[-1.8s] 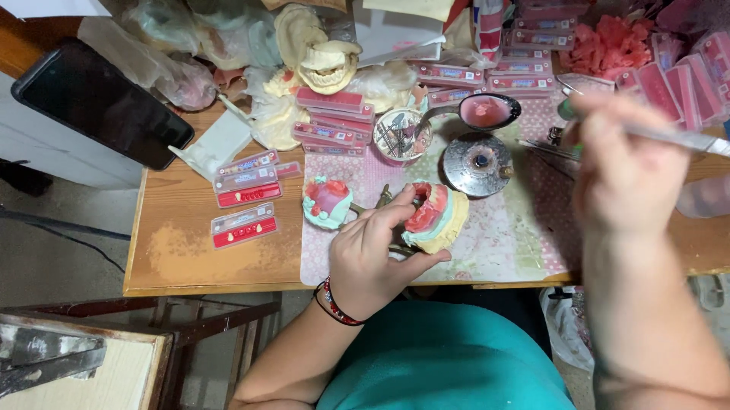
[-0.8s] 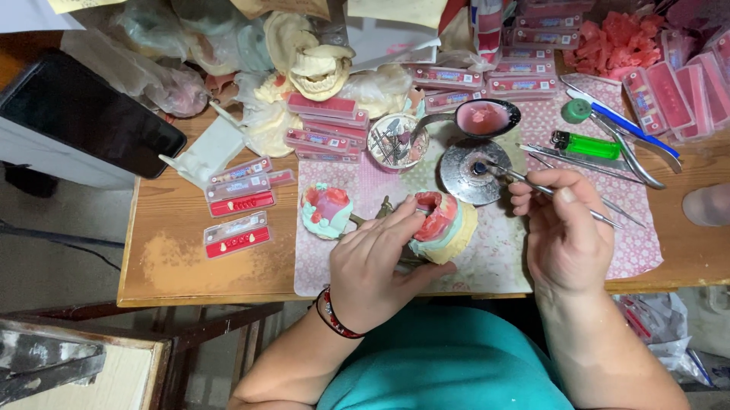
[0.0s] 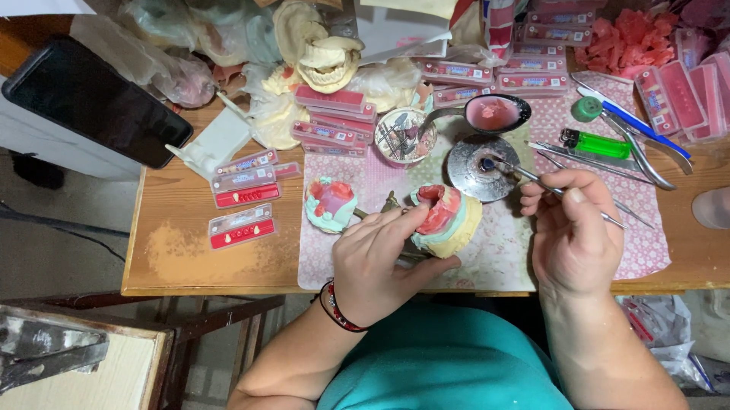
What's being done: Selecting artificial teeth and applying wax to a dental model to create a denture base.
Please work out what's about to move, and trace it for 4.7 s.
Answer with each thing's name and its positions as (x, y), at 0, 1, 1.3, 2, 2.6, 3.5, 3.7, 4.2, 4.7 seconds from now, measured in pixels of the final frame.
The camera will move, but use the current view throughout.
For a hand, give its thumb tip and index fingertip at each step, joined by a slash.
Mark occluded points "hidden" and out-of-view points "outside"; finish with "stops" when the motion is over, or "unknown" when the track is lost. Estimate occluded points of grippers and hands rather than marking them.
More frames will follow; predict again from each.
metal wax spatula: (555, 190) (557, 193) (560, 247) (519, 245) (522, 252) (557, 258) (595, 150) (577, 142) (569, 141)
right hand: (567, 194)/(552, 181) (570, 197)/(554, 183) (559, 250)/(542, 235) (528, 255)/(511, 247) (529, 256)/(512, 250) (554, 255)/(537, 249) (602, 144)/(595, 143) (590, 133)/(573, 130) (592, 139)/(571, 131)

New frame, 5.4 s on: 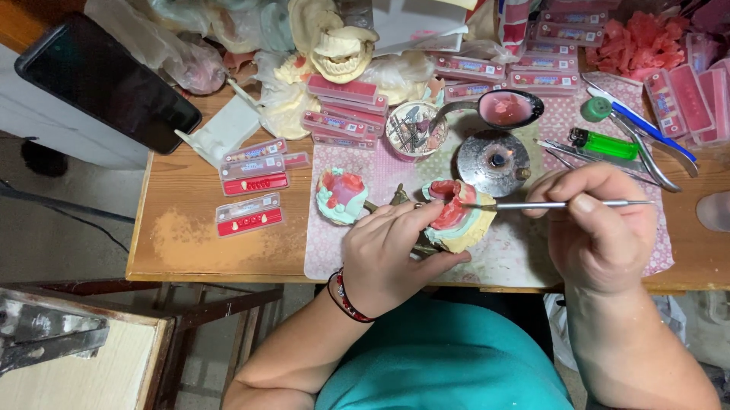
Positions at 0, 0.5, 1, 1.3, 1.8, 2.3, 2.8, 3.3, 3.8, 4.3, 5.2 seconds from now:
metal wax spatula: (557, 205) (569, 209) (598, 135) (588, 136) (579, 137) (553, 213) (552, 226) (545, 224) (555, 226) (548, 219) (554, 216)
right hand: (574, 204)/(558, 193) (580, 211)/(569, 196) (624, 124)/(601, 124) (608, 128)/(590, 127) (608, 130)/(585, 129) (580, 213)/(558, 208) (572, 234)/(558, 221) (571, 227)/(546, 216) (577, 228)/(555, 218) (572, 222)/(550, 213) (582, 213)/(556, 209)

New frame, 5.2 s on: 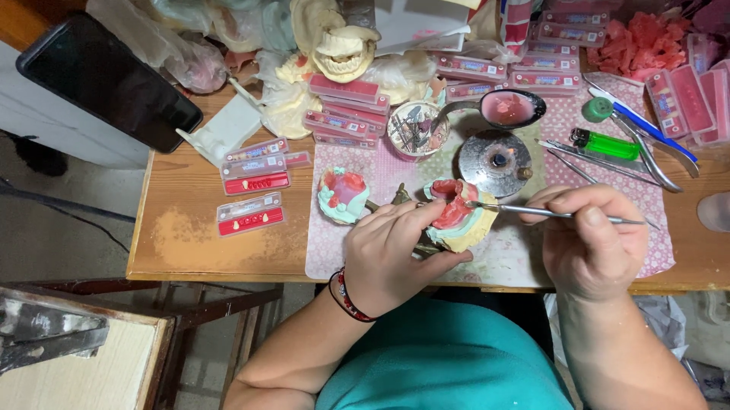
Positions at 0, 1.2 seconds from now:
metal wax spatula: (555, 214) (586, 189)
right hand: (583, 211)/(557, 207) (594, 184)/(579, 177)

